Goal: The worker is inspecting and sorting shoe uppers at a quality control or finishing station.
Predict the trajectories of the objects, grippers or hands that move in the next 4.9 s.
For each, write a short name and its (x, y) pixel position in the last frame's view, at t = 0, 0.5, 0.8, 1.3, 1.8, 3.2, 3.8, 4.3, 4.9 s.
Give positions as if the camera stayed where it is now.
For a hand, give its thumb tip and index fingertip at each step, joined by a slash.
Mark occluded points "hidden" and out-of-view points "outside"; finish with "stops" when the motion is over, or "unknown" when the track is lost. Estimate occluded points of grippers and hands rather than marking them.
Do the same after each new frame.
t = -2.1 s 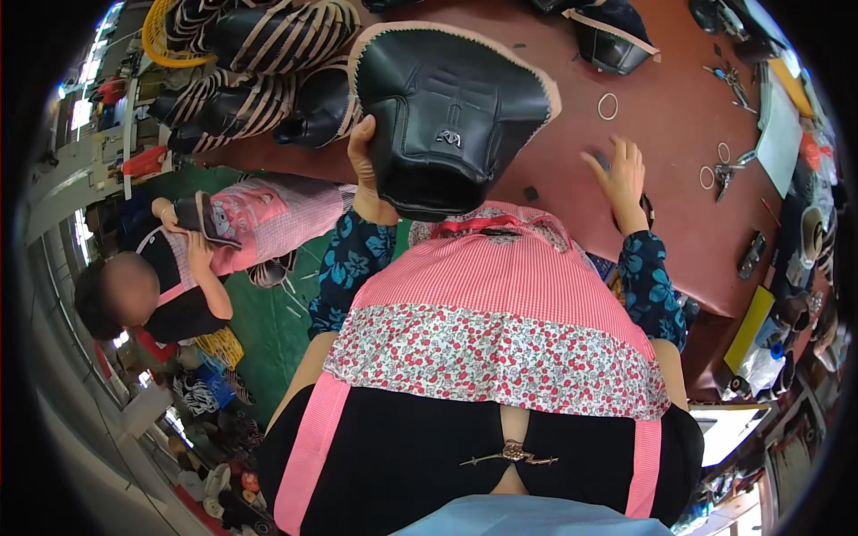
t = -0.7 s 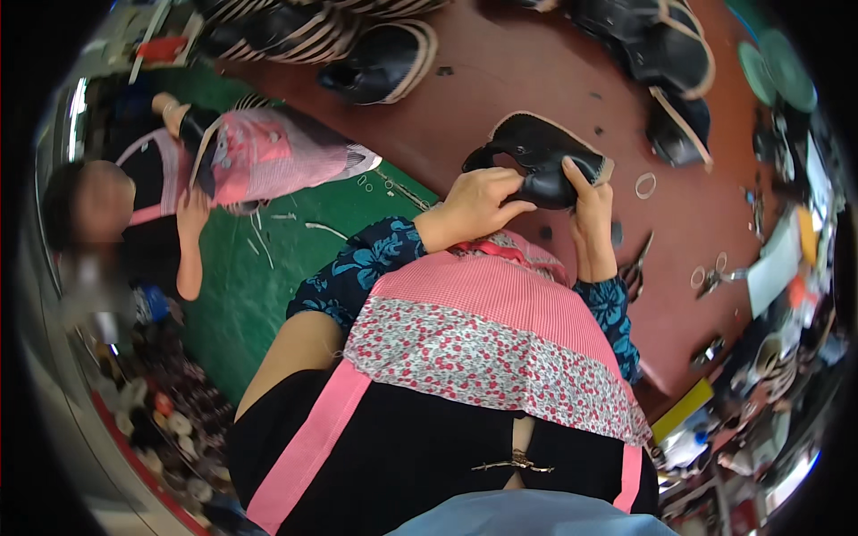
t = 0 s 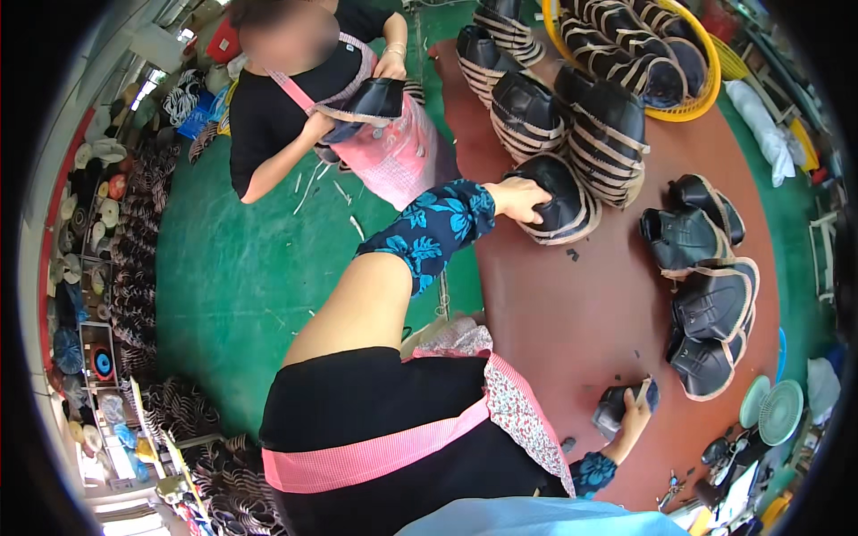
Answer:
black leather shoe upper with tan edging: (623, 406) (631, 380) (603, 395) (569, 405) (566, 420) (671, 162) (612, 128) (612, 89) (612, 89)
black leather shoe upper with tan edging: (711, 300) (711, 300) (711, 300) (711, 300) (711, 300) (711, 300) (715, 316) (665, 353) (594, 398)
left hand: (539, 221)/(541, 206) (590, 328)/(586, 330) (611, 374)/(627, 355) (582, 392)/(612, 375) (596, 419)/(597, 413) (665, 202)/(670, 185) (667, 136)/(659, 126) (667, 276)/(674, 263) (600, 374)/(593, 373)
right hand: (631, 392)/(638, 385) (631, 437)/(642, 418) (600, 467)/(613, 443) (606, 460)/(592, 445) (590, 463)/(586, 449) (658, 349)/(655, 333) (731, 343)/(753, 354) (684, 374)/(684, 367) (592, 422)/(590, 413)

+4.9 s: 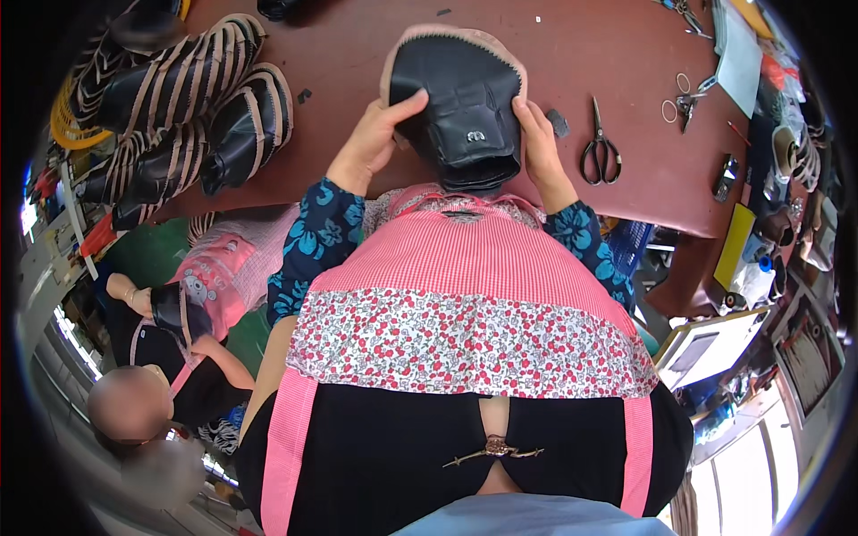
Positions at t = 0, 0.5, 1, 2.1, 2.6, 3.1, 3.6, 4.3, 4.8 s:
black leather shoe upper with tan edging: (456, 110) (481, 152) (471, 181) (421, 120) (335, 73) stops
black leather shoe upper with tan edging: hidden hidden (469, 99) hidden (457, 95) (452, 119) (476, 165) (440, 75) (231, 123)
left hand: (422, 96)/(430, 98) (431, 165)/(430, 121) (358, 126)/(364, 123) (449, 197)/(423, 205) (346, 129)/(327, 121) (404, 122)/(391, 61) (413, 148)/(413, 118) (428, 174)/(414, 173) (228, 164)/(218, 156)
right hand: (517, 100)/(510, 94) (540, 145)/(522, 104) (523, 165)/(490, 154) (481, 89)/(480, 43) (502, 123)/(507, 89) (571, 151)/(552, 70) (523, 144)/(508, 115) (514, 109)/(507, 60) (422, 17)/(431, 5)

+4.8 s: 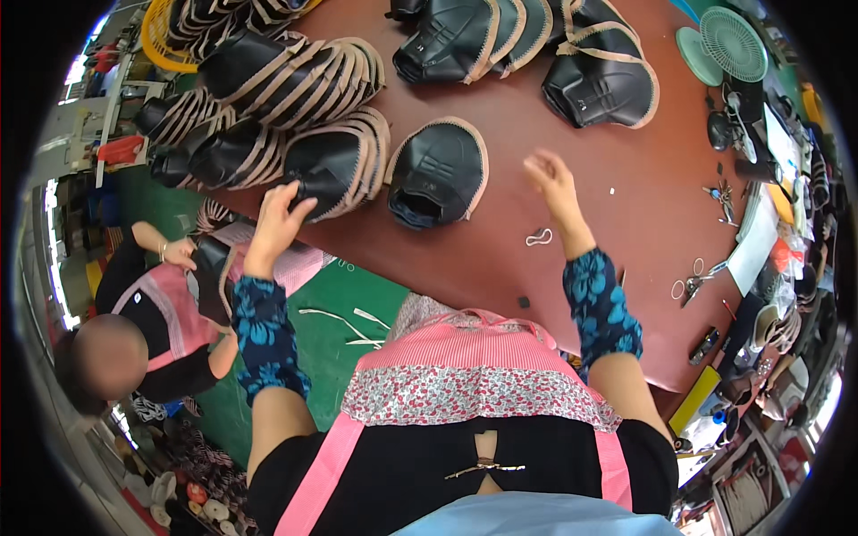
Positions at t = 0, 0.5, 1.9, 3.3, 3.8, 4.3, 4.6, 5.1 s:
black leather shoe upper with tan edging: (326, 169) (334, 155) hidden (312, 182) stops
black leather shoe upper with tan edging: (446, 40) (427, 42) (536, 281) (571, 316) (576, 307) (578, 306) stops
black leather shoe upper with tan edging: (507, 29) (491, 17) (554, 215) (532, 184) stops
black leather shoe upper with tan edging: (534, 29) (505, 7) (615, 266) (615, 266) (615, 266) (615, 266) (615, 266) (600, 259)
left hand: (305, 205)/(298, 191) (331, 201)/(316, 167) (502, 245)/(509, 243) (553, 264)/(555, 269) (550, 259)/(553, 268) (545, 256)/(550, 261) (548, 252)/(551, 260) (560, 266)/(554, 262)
right hand: (526, 163)/(534, 150) (460, 32)/(487, 38) (597, 289)/(604, 282) (558, 286)/(566, 286) (567, 279)/(573, 279) (569, 271)/(575, 276) (573, 276)/(576, 276) (623, 255)/(617, 256)

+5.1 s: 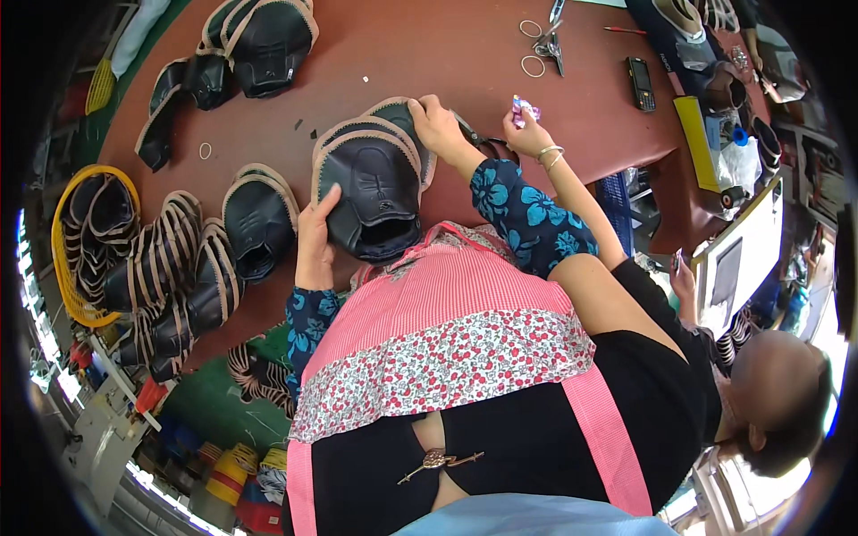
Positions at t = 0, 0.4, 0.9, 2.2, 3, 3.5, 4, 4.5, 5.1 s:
black leather shoe upper with tan edging: (367, 194) (332, 185) (293, 204) (192, 241) (178, 303) (163, 341) stops
black leather shoe upper with tan edging: (365, 129) (365, 129) (365, 129) (365, 129) (406, 161) (371, 180) (364, 203) (386, 183) (394, 123)
left hand: (334, 188)/(344, 185) (282, 194)/(301, 175) (281, 204)/(291, 182) (292, 247)/(280, 255) (181, 308)/(168, 309) (280, 211)/(294, 198) (294, 270)/(274, 227) (292, 256)/(282, 225) (288, 234)/(314, 237)
right hand: (406, 109)/(419, 112) (389, 133)/(394, 130) (393, 135)/(380, 131) (354, 126)/(346, 137) (373, 172)/(364, 142) (376, 218)/(349, 195) (370, 217)/(351, 201) (378, 213)/(357, 188) (373, 173)/(359, 156)

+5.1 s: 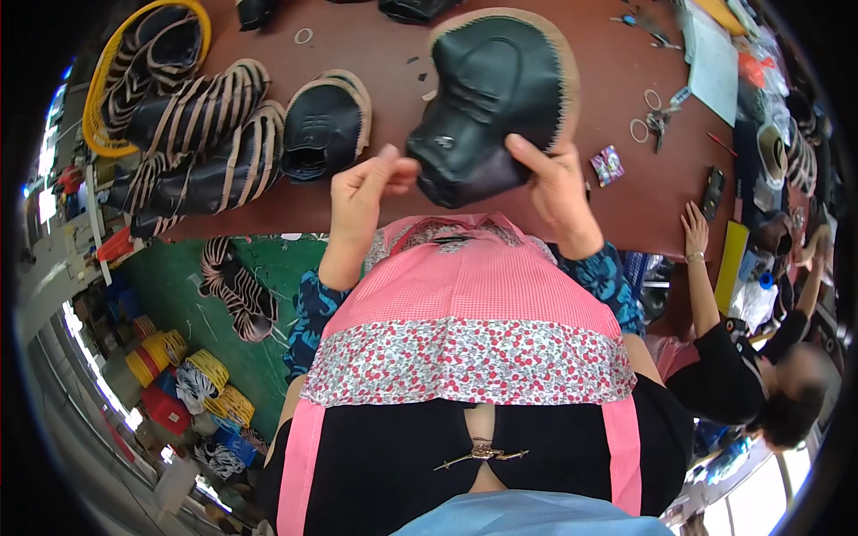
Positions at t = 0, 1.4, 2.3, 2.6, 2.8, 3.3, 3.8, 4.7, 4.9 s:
black leather shoe upper with tan edging: (493, 107) (442, 91) (455, 88) (427, 103) (406, 105) (297, 133) (295, 126) (308, 114) (308, 114)
black leather shoe upper with tan edging: (518, 107) (518, 107) (518, 107) (518, 107) (518, 107) (518, 107) (486, 126) (447, 124) (439, 133)
black leather shoe upper with tan edging: (322, 129) (322, 129) (322, 129) (322, 129) (322, 129) (322, 129) (337, 103) (322, 74) hidden
black-handled scissors: hidden (472, 162) (562, 176) (562, 176) (562, 176) (562, 176) (562, 176) hidden hidden
left hand: (385, 148)/(405, 166) (406, 133)/(413, 130) (452, 169)/(440, 140) (454, 198)/(436, 184) (423, 192)/(405, 179) (311, 181)/(298, 167) (315, 160)/(295, 157) (392, 140)/(405, 110) (382, 156)/(396, 122)
right hand: (508, 141)/(501, 119) (482, 182)/(493, 152) (479, 102)/(470, 100) (463, 125)/(465, 89) (457, 120)/(449, 101) (487, 123)/(482, 119) (446, 132)/(448, 125) (514, 147)/(520, 108) (507, 144)/(491, 129)

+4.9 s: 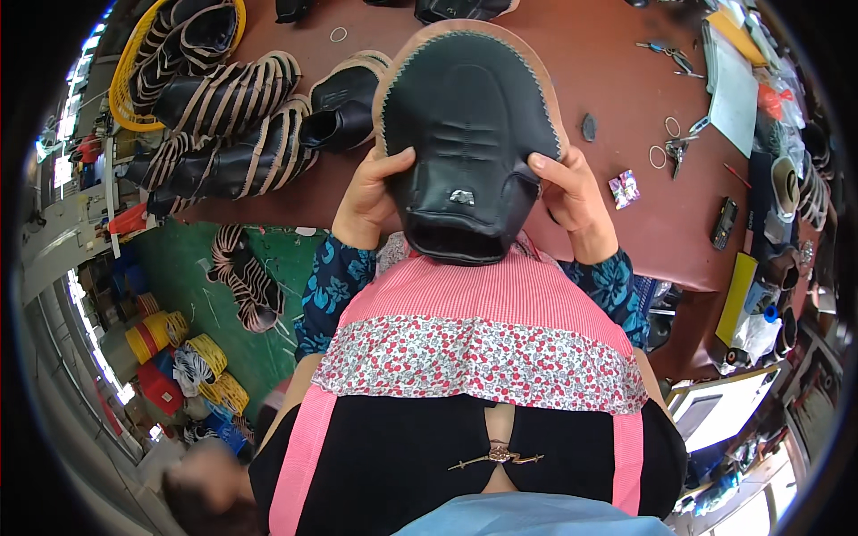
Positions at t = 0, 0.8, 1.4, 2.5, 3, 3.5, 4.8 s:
black leather shoe upper with tan edging: (466, 141) (500, 137) (318, 92) (306, 63) (306, 63) (306, 63) hidden
black leather shoe upper with tan edging: outside outside outside (445, 117) (500, 118) (465, 130) (285, 37)
black leather shoe upper with tan edging: hidden hidden outside outside outside outside (419, 83)
left hand: (412, 154)/(428, 123) (445, 215)/(428, 194) (335, 118)/(325, 93) (404, 102)/(413, 90) (439, 152)/(433, 137) (462, 181)/(443, 169) (379, 77)/(370, 57)
right hand: (534, 156)/(519, 140) (516, 142)/(513, 124) (476, 72)/(478, 68) (501, 106)/(487, 87) (522, 103)/(515, 92) (485, 125)/(484, 108) (445, 104)/(445, 100)

